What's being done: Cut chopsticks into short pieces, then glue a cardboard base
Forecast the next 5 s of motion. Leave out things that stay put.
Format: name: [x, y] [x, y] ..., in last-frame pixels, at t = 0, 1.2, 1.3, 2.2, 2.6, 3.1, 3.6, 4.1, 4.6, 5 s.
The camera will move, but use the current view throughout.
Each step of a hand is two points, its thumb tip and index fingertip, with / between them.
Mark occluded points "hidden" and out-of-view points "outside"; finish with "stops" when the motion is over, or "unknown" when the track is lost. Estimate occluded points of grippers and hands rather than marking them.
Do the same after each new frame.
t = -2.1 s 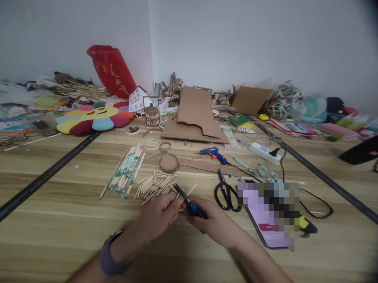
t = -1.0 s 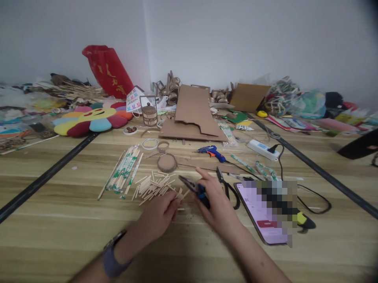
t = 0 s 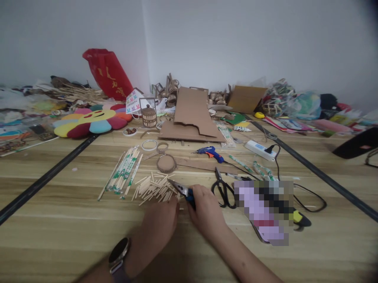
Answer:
blue-handled pliers: [187, 193] [187, 198] [188, 198] [188, 198] [193, 200] [188, 205] [187, 207] [187, 201] [189, 199] [199, 187]
left hand: [177, 205]/[177, 212] [185, 197]/[185, 204] [185, 197]/[186, 205] [184, 196]/[184, 203] [183, 198]/[180, 210] [183, 200]/[177, 214] [182, 200]/[172, 216] [179, 195]/[169, 211] [180, 194]/[173, 210] [170, 187]/[168, 199]
right hand: [191, 198]/[189, 197] [179, 212]/[181, 180] [179, 212]/[181, 179] [179, 208]/[182, 183] [193, 213]/[190, 210] [190, 223]/[185, 219] [189, 223]/[186, 221] [183, 211]/[182, 215] [182, 206]/[184, 212] [190, 190]/[193, 197]

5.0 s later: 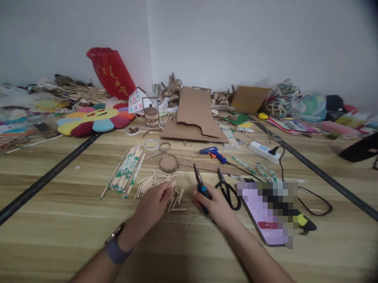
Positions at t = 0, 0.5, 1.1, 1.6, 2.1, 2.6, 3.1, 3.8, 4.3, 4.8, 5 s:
blue-handled pliers: [202, 188] [198, 192] [196, 193] [196, 194] [196, 193] [213, 184] [225, 184] [217, 187] [209, 191] [184, 215] [188, 214]
green-printed chopstick wrapper: hidden hidden hidden hidden hidden [185, 183] [205, 202] [200, 200] [201, 212] [207, 234] [211, 248]
wooden chopstick: hidden hidden hidden hidden hidden hidden [220, 172] [213, 179] [206, 170] [163, 188] [162, 188]
wooden chopstick: hidden hidden hidden hidden hidden hidden [222, 173] [215, 180] [207, 170] [165, 187] [164, 187]
left hand: [174, 187]/[170, 199] [159, 178]/[163, 177] [130, 185]/[128, 191] [131, 185]/[128, 191] [135, 184]/[130, 193] [177, 203]/[179, 205] [194, 218]/[191, 235] [191, 211]/[185, 228] [181, 188]/[181, 196] [162, 173]/[161, 179] [156, 168]/[155, 175]
right hand: [193, 191]/[197, 197] [189, 195]/[191, 200] [189, 198]/[191, 202] [189, 198]/[190, 201] [190, 199]/[190, 201] [203, 182]/[200, 185] [216, 177]/[210, 183] [204, 185]/[203, 197] [197, 190]/[201, 201] [184, 226]/[187, 228] [188, 224]/[188, 229]

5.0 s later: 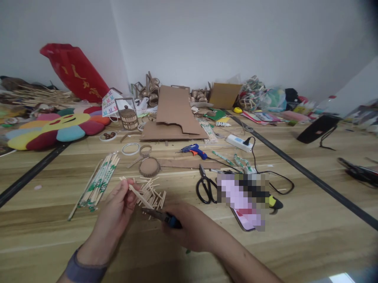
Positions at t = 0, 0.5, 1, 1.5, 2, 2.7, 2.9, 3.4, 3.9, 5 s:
blue-handled pliers: [168, 219] [249, 180] [237, 177] [185, 189] [181, 195] [175, 192] [177, 193] [164, 214] [178, 199] [170, 202]
green-printed chopstick wrapper: [188, 250] [265, 211] [266, 171] stops
wooden chopstick: [139, 196] [140, 201] [165, 216] [182, 193] [178, 195] [170, 187] [169, 189] [151, 178] [139, 174] [150, 172]
wooden chopstick: [141, 195] [141, 201] [165, 218] [180, 196] [178, 198] [175, 193] [174, 191] [171, 187] stops
short wooden stick piece: hidden hidden hidden hidden hidden [165, 210] [165, 211] [156, 204] [147, 198] [156, 204]
left hand: [130, 175]/[130, 183] [121, 178]/[123, 178] [149, 186]/[150, 189] [166, 209]/[171, 208] [157, 204]/[162, 203] [171, 211]/[174, 224] [170, 210]/[171, 220] [164, 206]/[164, 206] [154, 194]/[157, 200] [161, 198]/[163, 205]
right hand: [167, 229]/[168, 234] [237, 181]/[240, 188] [230, 182]/[231, 184] [180, 196]/[184, 204] [181, 199]/[180, 201] [164, 194]/[168, 197] [163, 198]/[165, 191] [160, 218]/[154, 200] [160, 205]/[169, 206] [163, 219]/[166, 203]

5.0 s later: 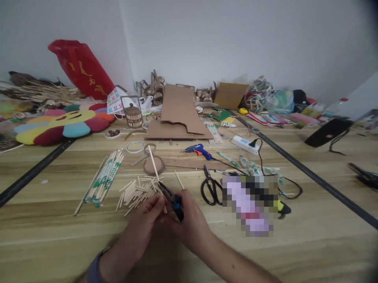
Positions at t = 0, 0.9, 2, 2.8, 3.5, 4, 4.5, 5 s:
blue-handled pliers: [175, 202] [184, 201] [191, 198] [182, 209] [180, 210] [180, 211] [179, 211] [179, 208]
wooden chopstick: [155, 171] [161, 178] [158, 176] [176, 187] [177, 192] stops
short wooden stick piece: [162, 204] [155, 200] [151, 199] [165, 211] [166, 214] [166, 214] [165, 213] [165, 210]
left hand: [168, 198]/[169, 205] [163, 196]/[163, 203] [159, 196]/[161, 201] [174, 210]/[172, 222] [176, 212]/[177, 225] [175, 213]/[174, 226] [173, 211]/[172, 224] [173, 206]/[171, 217]
right hand: [168, 218]/[171, 203] [183, 213]/[183, 211] [193, 210]/[189, 209] [187, 228]/[178, 222] [186, 229]/[176, 222] [184, 227]/[179, 224] [184, 224]/[179, 224] [183, 228]/[172, 221]

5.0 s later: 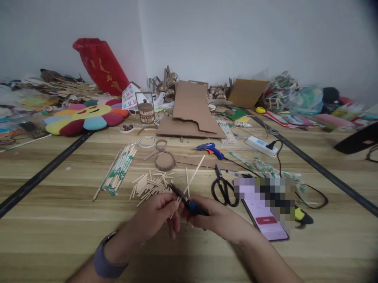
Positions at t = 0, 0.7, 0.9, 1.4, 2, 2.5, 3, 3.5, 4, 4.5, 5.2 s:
blue-handled pliers: [190, 204] [189, 206] [188, 206] [196, 193] [191, 194] [202, 187] [193, 198] [188, 203] [182, 204] [189, 197] [192, 205]
wooden chopstick: [188, 186] [188, 188] [188, 188] [176, 166] [207, 185] [195, 199] [198, 189] [193, 193] [180, 182] [176, 175] [177, 178]
short wooden stick piece: [177, 204] [177, 204] [177, 203] [166, 188] [173, 195] [179, 201] [180, 202] hidden hidden hidden [167, 195]
left hand: [185, 201]/[182, 212] [182, 202]/[180, 217] [180, 202]/[179, 216] [170, 186]/[172, 196] [175, 205]/[179, 205] [181, 200]/[179, 212] [188, 203]/[186, 211] [189, 209]/[188, 219] [183, 202]/[181, 203] [179, 193]/[178, 197] [176, 194]/[172, 201]
right hand: [194, 224]/[183, 216] [192, 221]/[188, 220] [192, 220]/[188, 218] [194, 202]/[193, 202] [191, 198]/[189, 193] [193, 194]/[195, 195] [188, 204]/[181, 191] [183, 208]/[176, 195] [180, 213]/[178, 190] [181, 208]/[181, 191] [192, 216]/[189, 216]

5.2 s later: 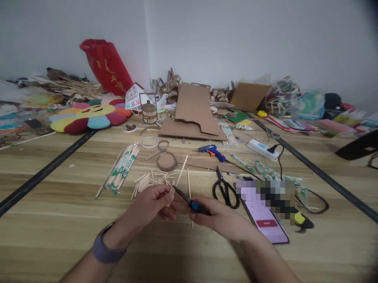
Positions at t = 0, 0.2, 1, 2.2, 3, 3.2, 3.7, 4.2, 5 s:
blue-handled pliers: [193, 205] [196, 199] [189, 198] [191, 207] [190, 207] [191, 208] [190, 207] stops
wooden chopstick: [179, 178] [171, 173] [181, 177] [189, 190] [189, 191] [190, 191] [189, 191] [188, 188] [184, 179]
short wooden stick piece: [169, 195] [168, 192] hidden [178, 204] [178, 205] [178, 205] [178, 203] [178, 202] [175, 195]
left hand: [179, 194]/[174, 200] [176, 187]/[173, 193] [186, 197]/[186, 202] [185, 206]/[184, 214] [184, 206]/[186, 216] [184, 206]/[185, 217] [184, 205]/[182, 217] [183, 201]/[180, 216] [175, 193]/[174, 209]
right hand: [193, 216]/[190, 216] [193, 208]/[191, 207] [178, 212]/[183, 194] [189, 222]/[182, 218] [191, 227]/[190, 220] [191, 225]/[189, 219] [190, 221]/[184, 219] [190, 222]/[188, 218] [190, 217]/[184, 211]

